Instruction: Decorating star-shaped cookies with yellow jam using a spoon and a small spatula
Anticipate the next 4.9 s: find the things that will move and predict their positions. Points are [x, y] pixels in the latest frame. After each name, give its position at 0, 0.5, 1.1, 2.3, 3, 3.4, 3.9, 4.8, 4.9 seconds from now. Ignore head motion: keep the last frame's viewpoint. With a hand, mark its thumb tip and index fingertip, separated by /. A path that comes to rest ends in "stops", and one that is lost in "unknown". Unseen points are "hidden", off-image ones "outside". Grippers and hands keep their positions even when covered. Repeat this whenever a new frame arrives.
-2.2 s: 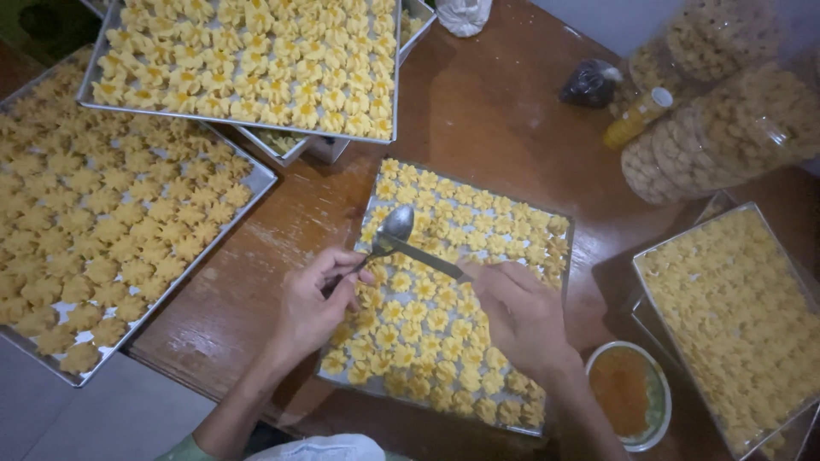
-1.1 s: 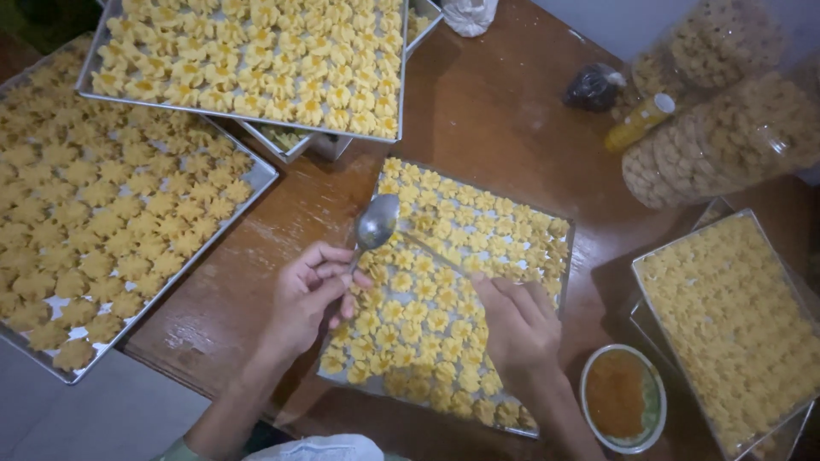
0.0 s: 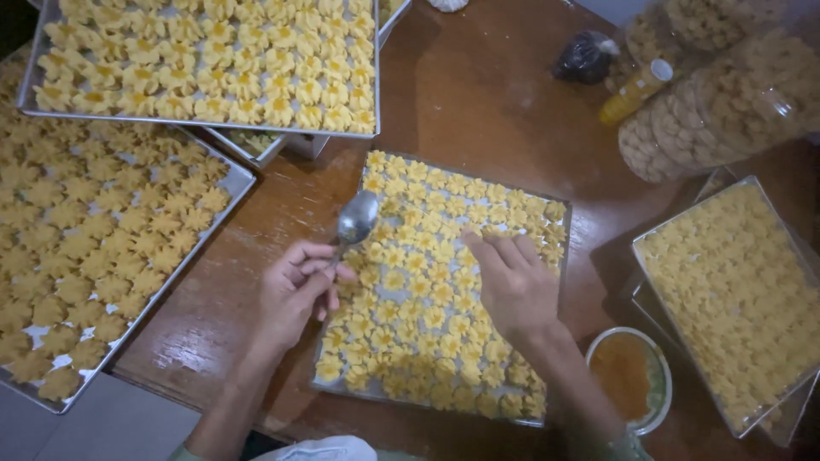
metal spoon: [341, 251] [331, 242] [333, 242] [343, 248] [350, 256] [351, 259] [357, 267] [350, 265] [350, 264]
small knife-like metal spatula: [450, 227] [443, 216] [443, 216] [429, 264] [420, 276] [441, 263] [433, 273] [448, 261] [449, 261]
left hand: [331, 270]/[333, 252] [320, 261]/[321, 246] [321, 262]/[322, 247] [335, 263]/[339, 254] [341, 274]/[316, 220] [340, 278]/[338, 266] [349, 287]/[347, 270] [341, 280]/[341, 273] [341, 279]/[341, 272]
right hand: [488, 253]/[470, 239] [474, 236]/[460, 224] [466, 233]/[455, 221] [471, 280]/[445, 272] [459, 295]/[431, 285] [478, 275]/[458, 266] [456, 295]/[446, 271] [494, 277]/[470, 264] [491, 276]/[470, 265]

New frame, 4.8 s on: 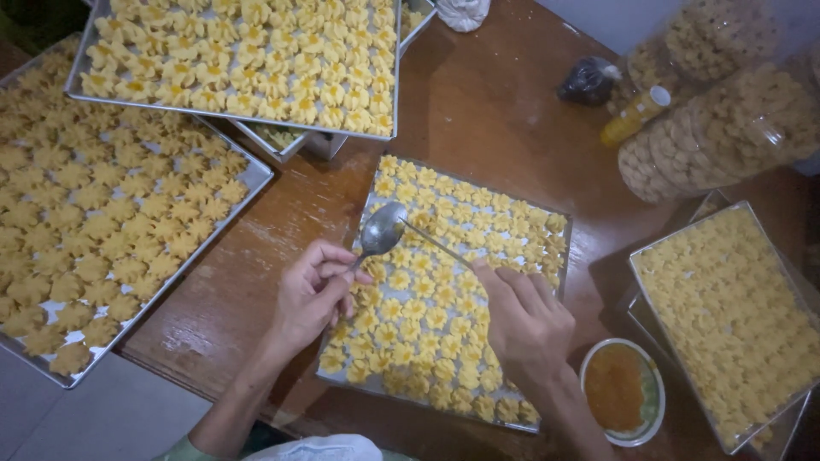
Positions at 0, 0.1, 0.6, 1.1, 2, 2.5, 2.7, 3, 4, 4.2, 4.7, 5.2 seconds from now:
metal spoon: [361, 259] [362, 259] [359, 256] [363, 256] [364, 256] [351, 247] [346, 244] [348, 243] [345, 245] [345, 245] [340, 241] [338, 241]
small knife-like metal spatula: [457, 257] [458, 257] [447, 269] [455, 267] [457, 255] [458, 222] [451, 216] [451, 214] [443, 204] [442, 206] [511, 264] [575, 359]
left hand: [352, 273]/[353, 266] [352, 272]/[353, 265] [350, 269]/[352, 264] [351, 269]/[353, 265] [354, 268]/[356, 263] [339, 262]/[342, 248] [335, 258]/[336, 243] [335, 258]/[337, 245] [335, 260]/[337, 245] [333, 258]/[335, 243] [330, 257]/[329, 243] [327, 260]/[324, 244]
right hand: [500, 274]/[478, 261] [497, 274]/[478, 262] [490, 287]/[465, 276] [481, 281]/[474, 273] [506, 277]/[478, 261] [498, 246]/[473, 232] [489, 241]/[468, 228] [488, 237]/[468, 225] [477, 230]/[461, 221] [473, 230]/[460, 220] [545, 291]/[526, 272] [596, 401]/[597, 386]

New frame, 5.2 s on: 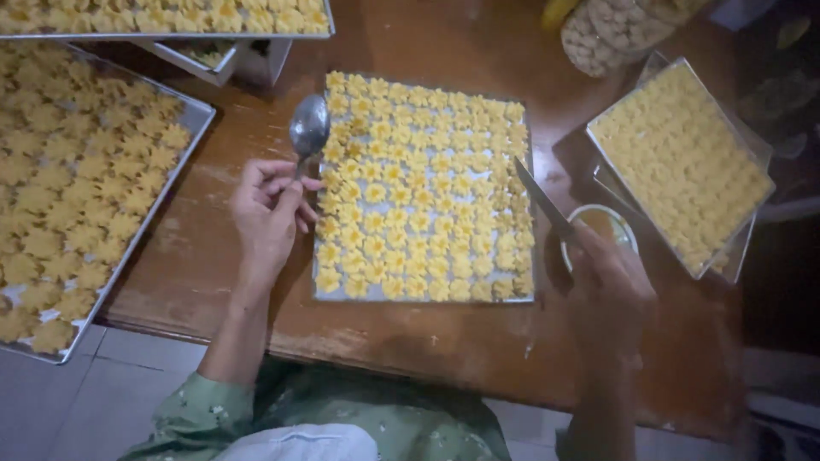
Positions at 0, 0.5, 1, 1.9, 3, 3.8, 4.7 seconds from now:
metal spoon: [302, 161] [301, 171] [299, 169] [305, 167] [302, 167] [303, 168] [341, 175]
small knife-like metal spatula: [553, 214] [631, 281] [629, 277] [623, 268] [637, 263] [613, 257] [639, 240]
left hand: [296, 183]/[289, 167] [304, 188]/[289, 181] [295, 188]/[286, 173] [302, 185]/[291, 173] [298, 184]/[289, 172] [299, 187]/[288, 174] [335, 192]/[330, 182]
right hand: [579, 245]/[577, 230] [659, 346]/[650, 298] [654, 318]/[643, 290] [645, 300]/[630, 281] [672, 297]/[652, 277] [622, 278]/[620, 265] [648, 264]/[647, 246]

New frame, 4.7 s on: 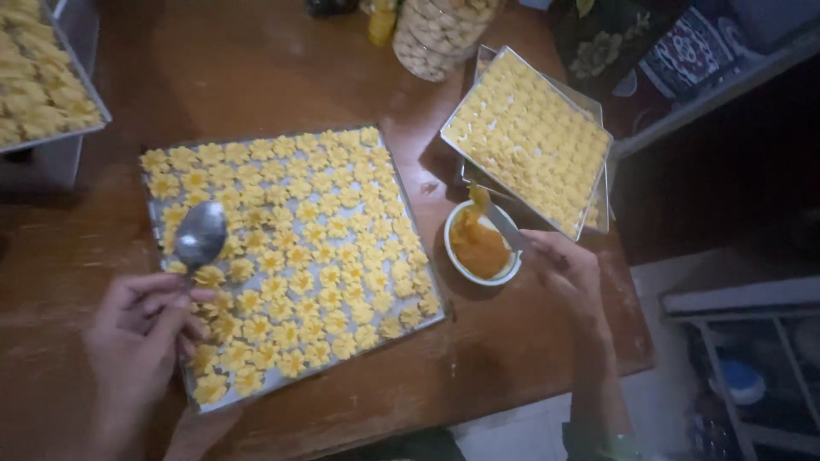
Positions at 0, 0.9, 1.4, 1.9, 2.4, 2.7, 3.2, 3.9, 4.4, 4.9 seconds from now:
metal spoon: [188, 274] [267, 274] [251, 271] [224, 273] [232, 278] [224, 279] [228, 284] [232, 283] [208, 288] [194, 290]
small knife-like metal spatula: [511, 233] [335, 238] [372, 236] [331, 230] [308, 241] [320, 239] [317, 230] [314, 226] [308, 205] [243, 163]
left hand: [187, 295]/[177, 287] [260, 304]/[260, 279] [244, 290]/[245, 281] [222, 294]/[222, 282] [219, 303]/[226, 288] [221, 297]/[221, 289] [223, 300]/[225, 291] [223, 303]/[227, 293] [200, 311]/[201, 291] [187, 309]/[190, 304]
right hand: [525, 254]/[520, 236] [368, 250]/[353, 247] [406, 241]/[435, 278] [375, 231]/[356, 227] [356, 240]/[323, 241] [383, 236]/[341, 239] [381, 232]/[340, 229] [381, 228]/[336, 228] [361, 214]/[326, 210] [310, 162]/[259, 161]

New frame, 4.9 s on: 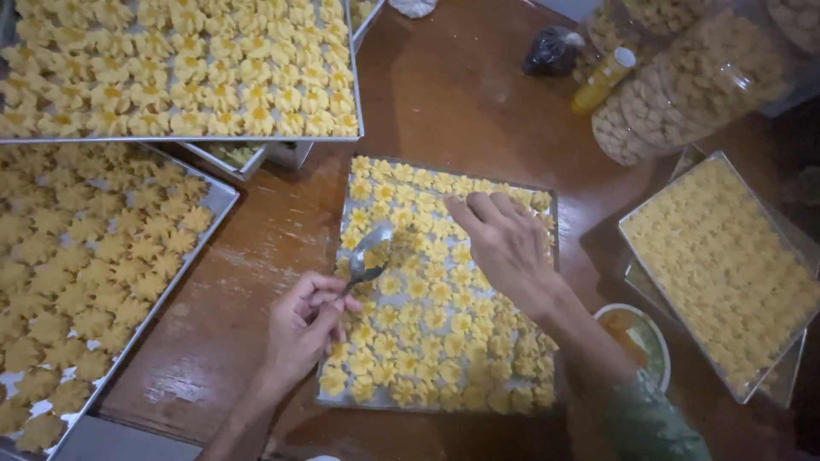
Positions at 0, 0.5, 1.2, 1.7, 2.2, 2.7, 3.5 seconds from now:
metal spoon: [351, 284] [351, 284] [351, 283] [351, 282] [372, 289] [377, 291] [382, 287]
small knife-like metal spatula: [437, 195] [425, 183] [424, 183] [435, 184] [438, 265] [453, 300] [476, 327]
left hand: [340, 299]/[343, 294] [340, 301]/[344, 293] [338, 300]/[340, 292] [339, 299]/[346, 292] [361, 308]/[365, 289] [366, 315]/[369, 294] [376, 306]/[373, 296]
right hand: [493, 213]/[453, 199] [477, 196]/[440, 188] [461, 203]/[437, 189] [477, 198]/[452, 187] [464, 285]/[455, 256] [477, 329]/[469, 306] [521, 347]/[493, 338]

